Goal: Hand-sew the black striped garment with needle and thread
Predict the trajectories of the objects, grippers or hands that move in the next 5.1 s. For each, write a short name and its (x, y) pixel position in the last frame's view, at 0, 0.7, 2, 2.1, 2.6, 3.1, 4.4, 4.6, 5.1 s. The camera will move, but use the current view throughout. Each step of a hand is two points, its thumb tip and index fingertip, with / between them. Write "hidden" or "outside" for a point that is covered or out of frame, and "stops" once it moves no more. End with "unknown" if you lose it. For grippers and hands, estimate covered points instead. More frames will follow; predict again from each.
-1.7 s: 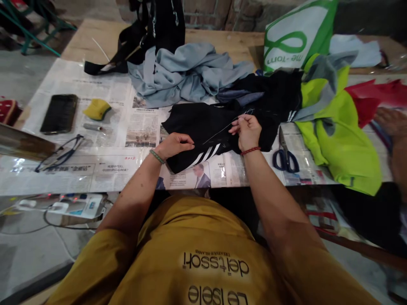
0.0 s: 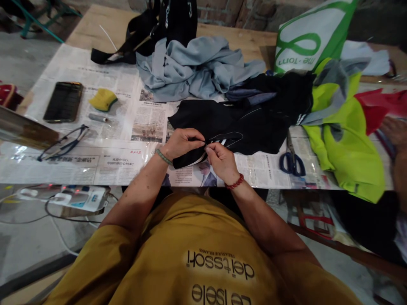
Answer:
black garment with white stripes: (226, 129) (226, 128) (230, 126) (230, 127) (233, 126) (240, 121) (235, 125) stops
sewing needle with white thread: (206, 145) (205, 136) (214, 137) (213, 137) (214, 127) (219, 126) (271, 89) (298, 63) outside
left hand: (203, 143)/(205, 142) (205, 141)/(207, 142) (208, 139)/(210, 139) (208, 139)/(211, 139) (209, 137)/(207, 137) (212, 138)/(209, 138) stops
right hand: (207, 149)/(205, 152) (209, 144)/(210, 140) (214, 140)/(210, 140) (214, 138)/(211, 138) (215, 120)/(215, 124) (218, 127)/(218, 127) (278, 87)/(276, 88) (305, 57)/(306, 58) (332, 11)/(345, 1)

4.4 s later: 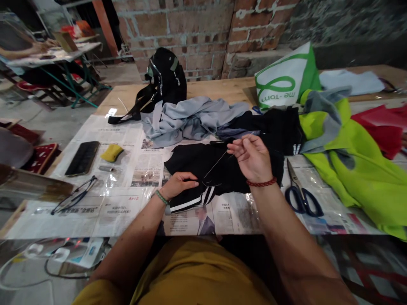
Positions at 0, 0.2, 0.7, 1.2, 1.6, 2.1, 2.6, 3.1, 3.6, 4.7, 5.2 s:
sewing needle with white thread: (240, 140) (255, 121) (280, 77) (289, 64) (209, 145) (207, 161) (202, 172) (202, 176) (199, 179) (205, 176) (205, 178)
right hand: (245, 139)/(245, 139) (257, 119)/(260, 118) (270, 85)/(276, 81) (285, 71)/(289, 65) (209, 142)/(211, 142) (207, 163)/(206, 163) (206, 173)/(201, 173) (207, 174)/(201, 177) (205, 177)/(199, 180) (204, 170)/(206, 174) (205, 174)/(206, 176)

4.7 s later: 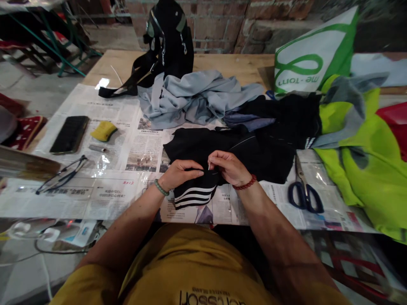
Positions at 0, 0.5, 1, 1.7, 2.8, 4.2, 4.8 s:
sewing needle with white thread: (209, 165) (209, 167) (207, 167) (202, 165) stops
left hand: (204, 174)/(204, 171) (203, 173)/(205, 171) (204, 172)/(207, 172) (201, 167)/(203, 166) (199, 162)/(198, 160) (200, 163)/(198, 163) (200, 165)/(198, 166)
right hand: (209, 159)/(210, 163) (209, 162)/(210, 166) (204, 159)/(209, 169) (201, 161)/(212, 170) (203, 164)/(201, 163) (205, 158)/(206, 158) (204, 157)/(208, 158)

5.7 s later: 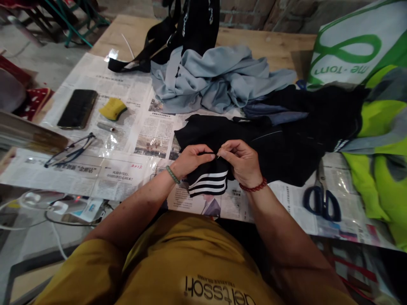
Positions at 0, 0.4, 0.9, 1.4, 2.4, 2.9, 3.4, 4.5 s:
black garment with white stripes: (240, 144) (240, 145) (234, 149) (233, 156) (236, 157) (235, 158) (236, 156) (250, 158)
sewing needle with white thread: (218, 154) (225, 150) (261, 133) (329, 97) (212, 173) (211, 170) (214, 167) (212, 151)
left hand: (216, 156)/(213, 157) (218, 159)/(214, 161) (216, 167)/(215, 163) (210, 169)/(211, 163) (209, 166)/(209, 160) (209, 167)/(212, 162) (211, 169)/(213, 169) (205, 159)/(210, 158)
right hand: (219, 153)/(222, 147) (232, 142)/(233, 146) (257, 133)/(250, 134) (341, 89)/(353, 87) (213, 180)/(209, 181) (211, 176)/(209, 180) (210, 169)/(210, 177) (265, 198)/(263, 195)

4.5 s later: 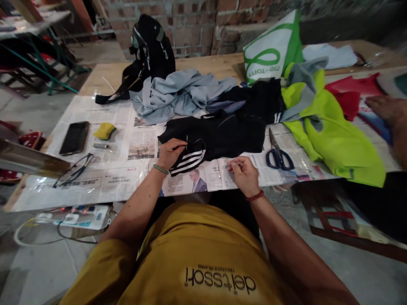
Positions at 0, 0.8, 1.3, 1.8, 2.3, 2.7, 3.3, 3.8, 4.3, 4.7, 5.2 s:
black garment with white stripes: (213, 137) (210, 138) (205, 141) (208, 140) (209, 141) (209, 142) (207, 144) (208, 144) (206, 145) (206, 144) (210, 143)
sewing needle with white thread: (187, 140) (179, 136) (182, 142) (182, 143) (183, 148) (181, 155) (182, 158) (188, 161) (184, 159) stops
left hand: (184, 147)/(187, 145) (177, 144)/(177, 140) (181, 148)/(181, 145) (179, 148)/(180, 144) (182, 155)/(184, 151) (179, 161)/(182, 159) (178, 163)/(183, 161) (183, 167)/(190, 166) (180, 166)/(186, 164) stops
right hand: (232, 163)/(232, 162) (228, 165)/(228, 163) (226, 164)/(225, 162) (196, 147)/(197, 149) (203, 178)/(204, 180) (199, 192)/(198, 194) (195, 198)/(193, 203) (191, 166)/(192, 169) (196, 181)/(196, 184) (205, 175)/(211, 185) (190, 152)/(188, 155)

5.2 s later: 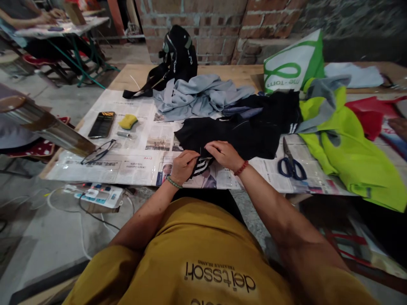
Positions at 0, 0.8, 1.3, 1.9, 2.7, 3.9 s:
sewing needle with white thread: (201, 151) (206, 161) (205, 159) (204, 156) (211, 144) (231, 66)
left hand: (194, 156)/(200, 156) (201, 162)/(206, 162) (203, 162)/(203, 161) (203, 162)/(203, 162) (203, 164)/(202, 163) (202, 162)/(200, 160)
right hand: (205, 147)/(203, 149) (208, 162)/(204, 162) (206, 155)/(205, 157) (204, 157)/(204, 154) (209, 141)/(213, 144) (233, 63)/(234, 61)

